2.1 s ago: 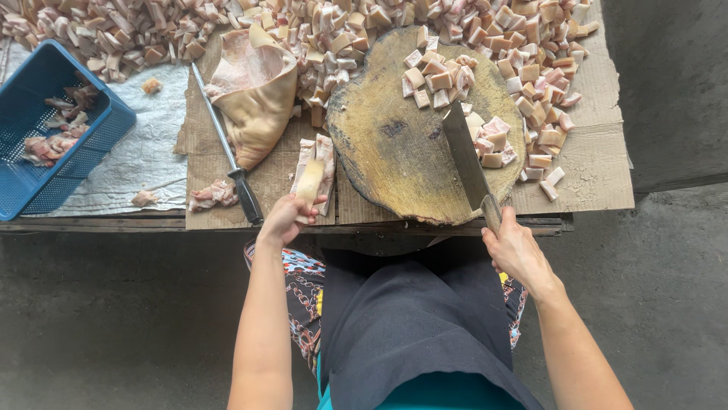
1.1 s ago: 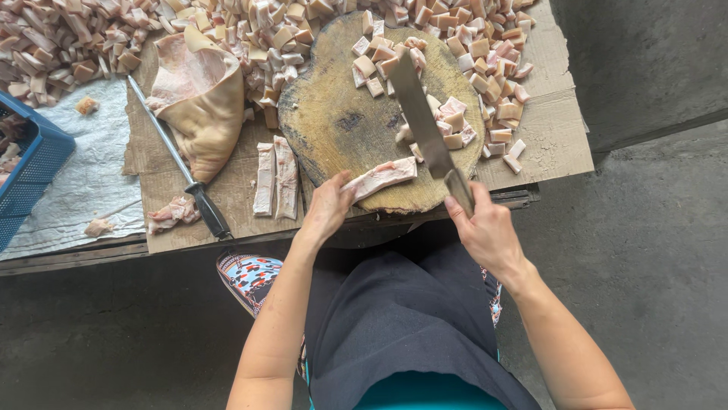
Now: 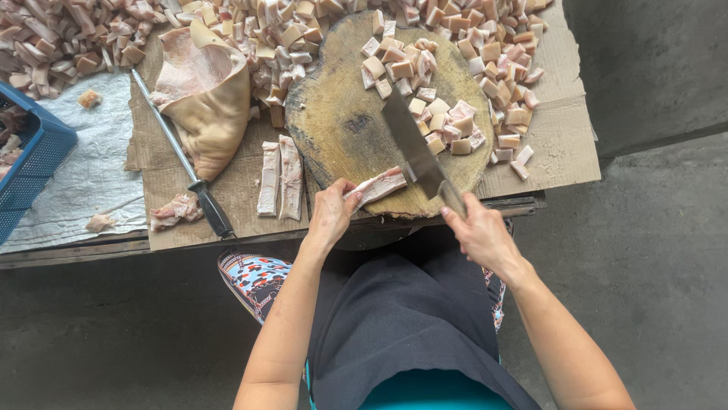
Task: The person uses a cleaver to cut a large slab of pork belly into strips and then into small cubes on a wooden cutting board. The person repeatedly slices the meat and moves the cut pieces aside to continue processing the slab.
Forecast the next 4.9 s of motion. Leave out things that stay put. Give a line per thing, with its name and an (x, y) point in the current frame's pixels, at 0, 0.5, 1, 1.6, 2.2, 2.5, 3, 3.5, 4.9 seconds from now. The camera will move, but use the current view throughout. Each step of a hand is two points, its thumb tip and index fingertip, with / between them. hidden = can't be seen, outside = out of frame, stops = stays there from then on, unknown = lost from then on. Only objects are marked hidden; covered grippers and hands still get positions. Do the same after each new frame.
cleaver: (419, 154) (410, 166) (450, 97) (414, 131) (399, 156) (413, 152) (449, 147) (431, 161) (431, 146)
pork strip: (377, 187) (375, 182) (390, 178) (391, 178) (390, 181) (388, 181) (381, 149) hidden hidden
pork strip: (290, 178) (290, 178) (290, 178) (290, 178) (290, 178) (290, 178) (290, 178) (289, 172) (393, 187)
left hand: (360, 190)/(355, 185) (366, 188)/(360, 182) (377, 180)/(370, 175) (379, 179)/(373, 174) (374, 176)/(372, 168) (384, 179)/(377, 172) (351, 141)/(353, 132) (293, 203)/(285, 197) (371, 189)/(361, 187)
right hand: (445, 209)/(453, 206) (434, 218)/(447, 207) (452, 195)/(463, 187) (432, 208)/(447, 193) (427, 217)/(438, 204) (438, 211)/(443, 211) (468, 222)/(471, 222) (455, 216)/(469, 212) (454, 206)/(465, 195)

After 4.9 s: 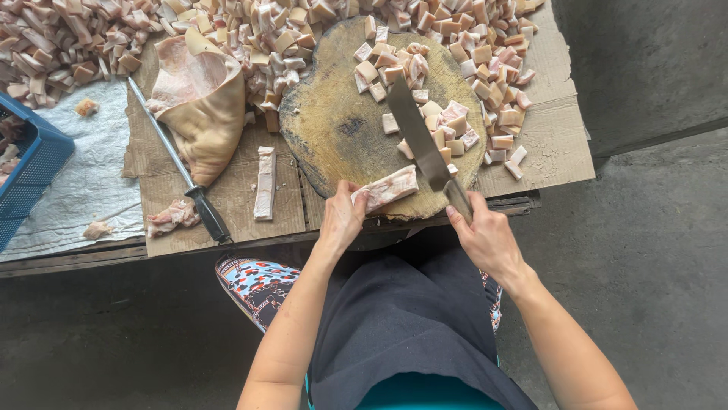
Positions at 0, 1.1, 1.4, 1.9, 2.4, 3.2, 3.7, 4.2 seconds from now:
cleaver: (423, 146) (402, 162) (466, 96) (426, 129) (398, 165) (401, 166) (397, 146) (427, 105)
pork strip: (387, 188) (377, 187) (383, 183) (384, 182) (372, 192) (385, 184) (386, 180) (383, 186)
left hand: (365, 190)/(356, 189) (362, 193)/(355, 191) (373, 183)/(364, 179) (377, 179)/(368, 176) (358, 194)/(347, 186) (368, 177)/(364, 173) (371, 179)/(369, 175) (364, 180)/(363, 175)
right hand: (448, 205)/(459, 194) (427, 220)/(440, 210) (467, 197)/(478, 186) (452, 207)/(463, 197) (427, 220)/(442, 215) (424, 213)/(441, 205) (421, 213)/(435, 195) (439, 212)/(451, 199)

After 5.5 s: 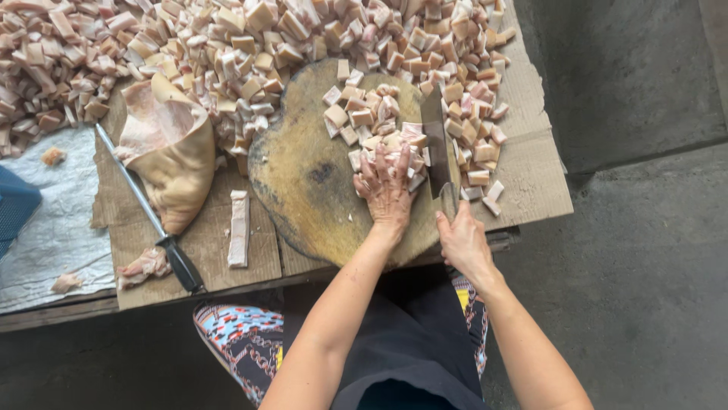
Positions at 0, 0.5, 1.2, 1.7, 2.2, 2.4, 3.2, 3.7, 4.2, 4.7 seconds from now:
cleaver: (439, 151) (391, 55) (403, 19) (412, 40) (431, 179) (430, 196) (428, 202) (399, 207) (397, 184) (419, 154)
pork strip: (239, 229) (239, 229) (239, 229) (239, 229) (246, 228) (246, 229) (378, 225) (371, 230) stops
heap of pork cubes: (379, 134) outside hidden hidden hidden hidden hidden hidden hidden hidden
left hand: (414, 182)/(406, 147) (335, 52)/(346, 2) (314, 39)/(346, 26) (235, 29)/(243, 8) (247, 242)/(227, 239) (258, 242)/(244, 244) (354, 233)/(345, 224) (344, 236)/(339, 228) (349, 235)/(345, 226) (353, 234)/(347, 227)
right hand: (439, 212)/(454, 215) (371, 114)/(382, 120) (419, 93)/(430, 87) (422, 119)/(433, 118) (446, 258)/(460, 244) (445, 262)/(462, 254) (443, 257)/(456, 249) (423, 258)/(440, 247) (420, 256)/(436, 243) (426, 258)/(440, 248)

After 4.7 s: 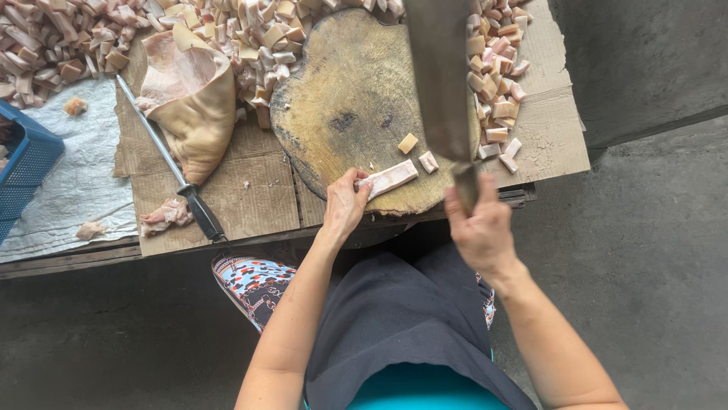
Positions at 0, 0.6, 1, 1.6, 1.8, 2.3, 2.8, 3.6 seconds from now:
cleaver: (444, 91) (407, 116) (399, 117) (408, 144) (470, 117) (473, 131) (475, 135) (429, 112)
pork strip: (387, 179) (389, 178) (386, 177) (375, 189) (371, 167) hidden hidden hidden
handful of pork cubes: (419, 153) (419, 153) (419, 153) (419, 153) (419, 153) (443, 128) hidden hidden
left hand: (370, 183)/(364, 176) (375, 182)/(369, 175) (370, 177)/(367, 168) (373, 189)/(366, 181) (377, 164)/(368, 151) (439, 160)/(440, 149) (308, 138)/(290, 122) (157, 148)/(142, 145)
right hand: (445, 197)/(458, 191) (428, 205)/(442, 195) (432, 207)/(443, 195) (434, 205)/(440, 204) (469, 191)/(479, 193) (473, 195)/(486, 197) (473, 198)/(488, 203) (445, 184)/(461, 177)

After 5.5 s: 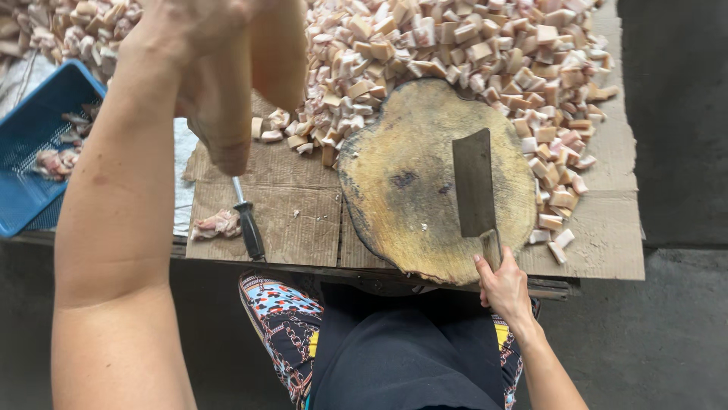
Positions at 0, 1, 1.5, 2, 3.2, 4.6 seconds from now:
cleaver: (477, 194) (526, 231) (528, 230) (451, 133) (568, 222) (535, 198)
large pork belly slab: hidden (456, 199) (396, 211) (367, 194) (482, 167) (468, 209)
right hand: (477, 257)/(490, 258) (511, 296)/(522, 300) (524, 305)/(535, 302) (464, 195)/(478, 190) (556, 233)/(554, 233) (543, 252)/(566, 251)

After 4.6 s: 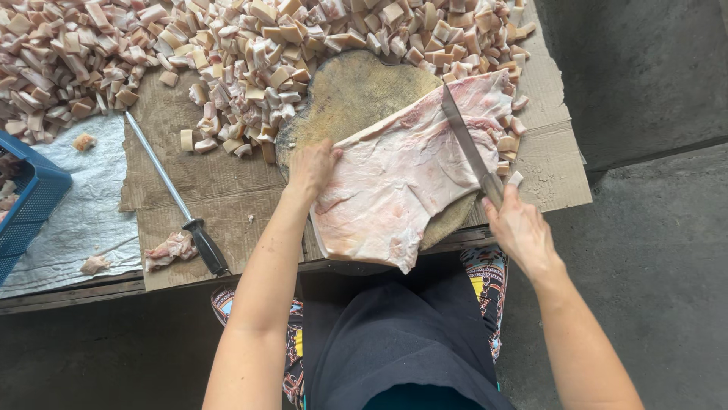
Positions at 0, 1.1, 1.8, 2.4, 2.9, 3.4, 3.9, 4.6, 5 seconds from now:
cleaver: (470, 148) (380, 133) (369, 113) (396, 110) (498, 80) (389, 141) (498, 133) (404, 167) (433, 141)
large pork belly slab: (404, 171) (380, 156) (387, 131) (405, 132) (405, 139) (401, 128) stops
squarish pork belly piece: hidden hidden hidden (376, 200) (359, 204) (360, 229) (349, 228) (271, 258) (232, 186)
left hand: (342, 152)/(327, 154) (288, 159)/(285, 150) (357, 134)/(339, 125) (339, 153)/(354, 140) (351, 198)/(359, 184) (336, 257)/(356, 235) (319, 255)/(339, 229) (224, 253)/(235, 214) (299, 137)/(290, 135)
right hand: (485, 199)/(507, 193) (404, 182)/(417, 178) (393, 166)/(408, 158) (423, 173)/(435, 165) (471, 195)/(476, 187) (413, 189)/(428, 184) (467, 244)/(481, 237) (429, 219)/(445, 210) (455, 209)/(466, 203)

